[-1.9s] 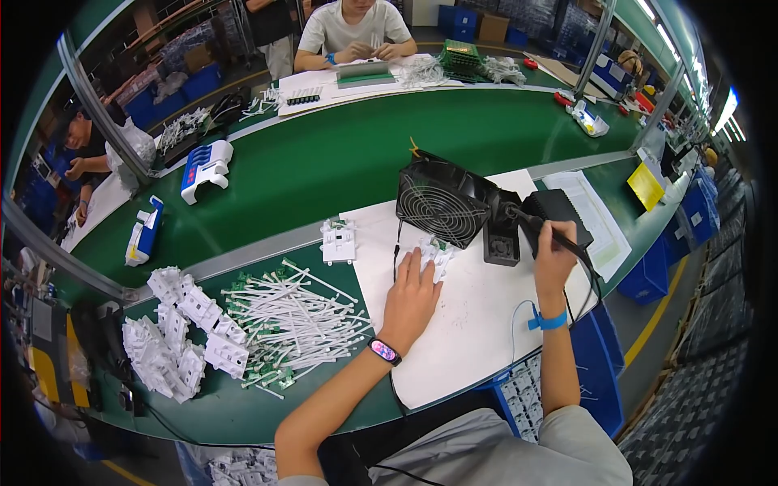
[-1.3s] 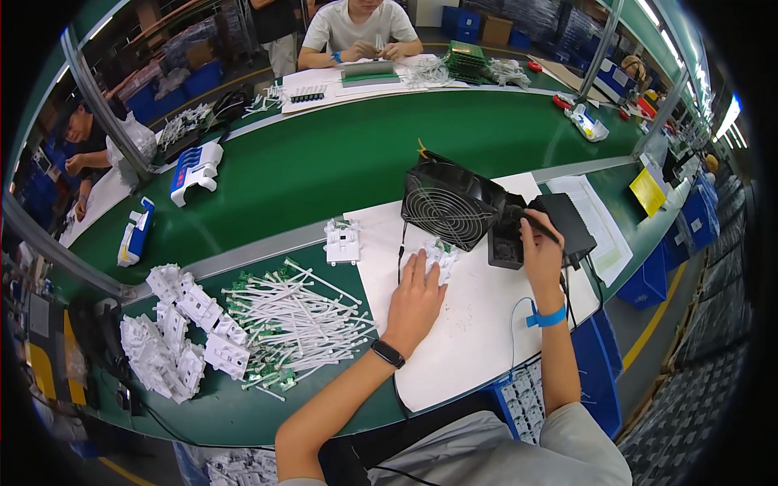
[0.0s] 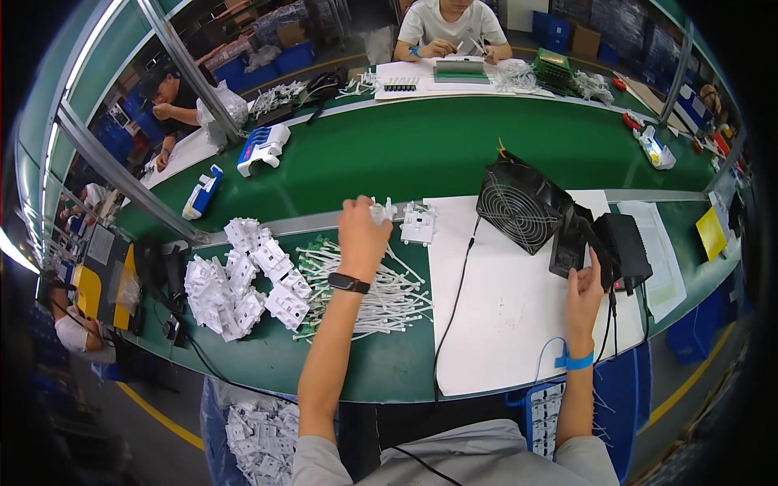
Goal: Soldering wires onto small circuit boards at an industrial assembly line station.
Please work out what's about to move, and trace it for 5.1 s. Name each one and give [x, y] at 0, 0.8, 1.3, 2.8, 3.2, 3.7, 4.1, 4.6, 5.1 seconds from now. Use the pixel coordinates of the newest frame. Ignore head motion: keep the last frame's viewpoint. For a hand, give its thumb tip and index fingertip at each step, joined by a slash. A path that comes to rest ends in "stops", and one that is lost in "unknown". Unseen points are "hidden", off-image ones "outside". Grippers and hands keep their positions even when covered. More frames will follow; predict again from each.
white plastic housing: [286, 306] [286, 306] [286, 306] [284, 296] [275, 281] [412, 266] [419, 271] [429, 279] [425, 291]
small green circuit board with white wire: hidden hidden [365, 226] [478, 300] [476, 301] [444, 270] [446, 269] [450, 272] [447, 299]
left hand: [384, 221]/[369, 203] [372, 253]/[367, 239] [360, 236]/[364, 222] [283, 323]/[281, 283] [297, 286]/[266, 267] [424, 264]/[408, 242] [425, 270]/[414, 250] [432, 284]/[425, 262] [437, 293]/[432, 273]
right hand: [573, 271]/[592, 246] [550, 288]/[548, 287] [472, 320]/[468, 316] [482, 304]/[472, 316] [480, 302]/[474, 317] [448, 283]/[445, 291] [449, 275]/[445, 288] [453, 277]/[457, 279] [445, 294]/[456, 304]

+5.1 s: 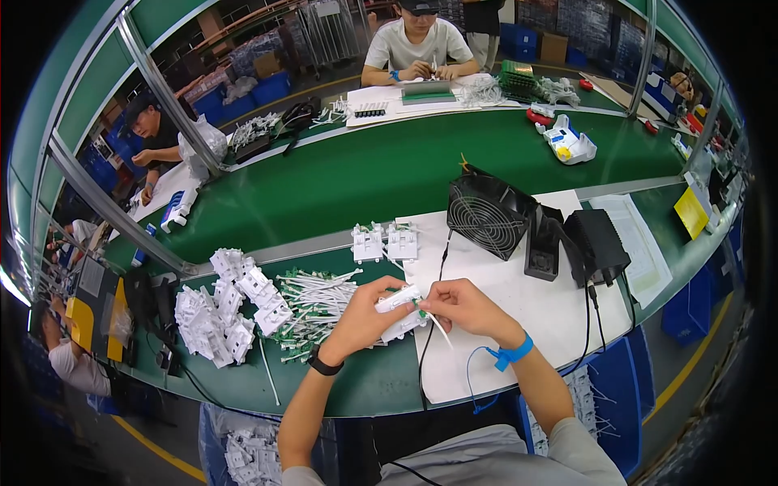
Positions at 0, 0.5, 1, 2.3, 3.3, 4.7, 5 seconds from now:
black soldering iron: [560, 236] [560, 236] [560, 236] [573, 239] [545, 275] [530, 271] [532, 276]
white plastic housing: [400, 306] [405, 304] [397, 270] [475, 277] [473, 271] stops
small green circuit board with white wire: [422, 311] [423, 306] [414, 273] [486, 279] [480, 272] stops
left hand: [412, 307]/[406, 289] [416, 304]/[407, 291] [406, 272]/[397, 264] [478, 283]/[474, 259] [466, 289]/[474, 265] stops
right hand: [419, 307]/[431, 315] [420, 300]/[425, 302] [432, 286]/[417, 280] [557, 234]/[563, 232] [538, 278]/[542, 274] [526, 275]/[528, 273] [528, 281]/[531, 279]

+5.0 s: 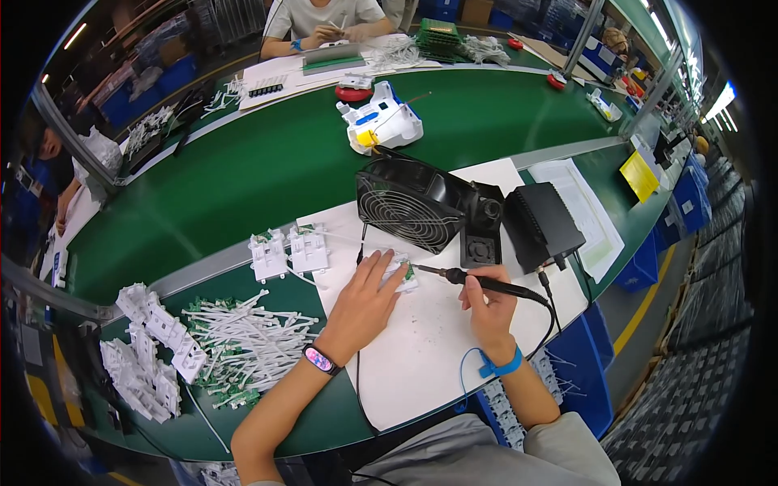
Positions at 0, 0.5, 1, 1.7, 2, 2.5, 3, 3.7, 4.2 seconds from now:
black soldering iron: [474, 279] [480, 286] [479, 289] [487, 291] [475, 289] [465, 284] [465, 280] [480, 276] [479, 277]
left hand: [395, 295]/[404, 265] [392, 295]/[404, 266] [392, 295]/[402, 266] [382, 305]/[395, 276] [409, 312]/[407, 283] [416, 307]/[409, 284] stops

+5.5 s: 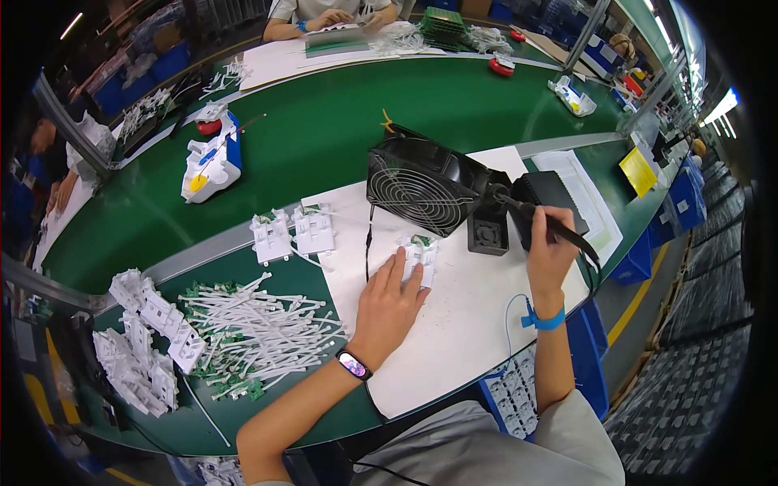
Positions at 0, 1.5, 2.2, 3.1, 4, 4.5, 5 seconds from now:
black soldering iron: [541, 215] [523, 206] stops
white plastic housing: [418, 260] [276, 225] [243, 255] stops
white plastic housing: [186, 349] [186, 349] [186, 349] [186, 347] [214, 346] [266, 345] [279, 345]
small green circuit board with white wire: [423, 242] [281, 196] [241, 233] stops
small green circuit board with white wire: hidden hidden hidden [249, 330] [295, 287] [301, 316] [295, 307]
left hand: [423, 291]/[417, 267] [291, 252]/[264, 220] [252, 274]/[226, 239] [206, 354]/[177, 331] [247, 343]/[197, 315] [290, 340]/[241, 317] [301, 339]/[257, 331]
right hand: [537, 210]/[538, 212] [499, 267]/[490, 288] [503, 264]/[478, 288] [258, 342]/[250, 331] [301, 294]/[300, 285] [300, 327]/[304, 312] [303, 318]/[301, 308]

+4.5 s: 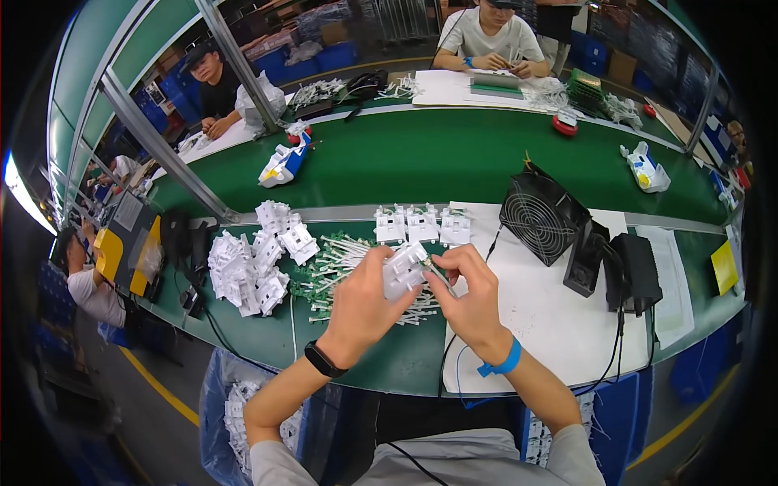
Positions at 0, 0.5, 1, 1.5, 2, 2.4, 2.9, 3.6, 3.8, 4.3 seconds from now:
white plastic housing: [405, 270] [411, 276] [415, 291] [413, 293] [414, 293] [412, 293] [409, 290] [409, 291] stops
small green circuit board with white wire: [433, 267] [427, 265] [437, 291] [434, 293] [432, 289] [429, 289] [425, 287] [426, 289] stops
left hand: [413, 286]/[388, 253] [420, 290]/[393, 269] [429, 309]/[400, 277] [427, 313]/[399, 280] [423, 310]/[399, 276] [421, 309]/[398, 277] [419, 307]/[397, 278] [415, 306]/[396, 277] stops
right hand: [427, 276]/[437, 264] [429, 275]/[430, 268] [440, 286]/[428, 281] [437, 290]/[437, 289] [435, 290]/[436, 293] [431, 290]/[430, 292] [431, 286]/[427, 289] [428, 289]/[428, 292] [428, 291]/[427, 294] [429, 296]/[428, 297]

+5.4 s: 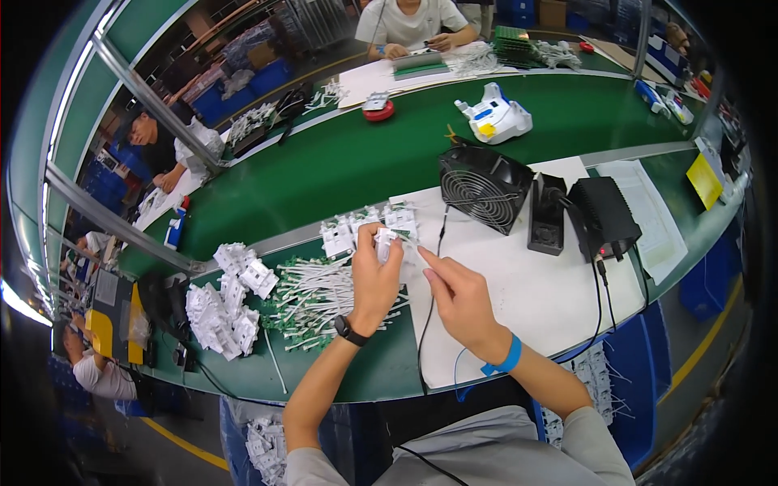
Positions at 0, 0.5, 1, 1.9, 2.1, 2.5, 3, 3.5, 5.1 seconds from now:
black soldering iron: [573, 208] [573, 208] [572, 209] [586, 217] [585, 217] [578, 220] [588, 226] [555, 264] [530, 251]
white plastic housing: [387, 244] [451, 260] [472, 256] [475, 259] [476, 259] [477, 261] [478, 260] [474, 258] [472, 259]
small green circuit board with white wire: [406, 242] [460, 247] [479, 250] stops
left hand: [395, 239]/[384, 230] [457, 248]/[450, 229] [474, 252]/[465, 234] [475, 254]/[470, 236] [482, 263]/[471, 235] [482, 273]/[472, 237] [483, 272]/[472, 236] [477, 276]/[472, 245] [468, 279]/[477, 258]
right hand: [427, 274]/[419, 251] [516, 257]/[523, 249] [563, 205]/[566, 199] [573, 209]/[574, 207] [572, 209]/[573, 208] [568, 208]/[574, 209] [585, 213]/[590, 218] [553, 263]/[563, 258] [531, 252]/[536, 251]

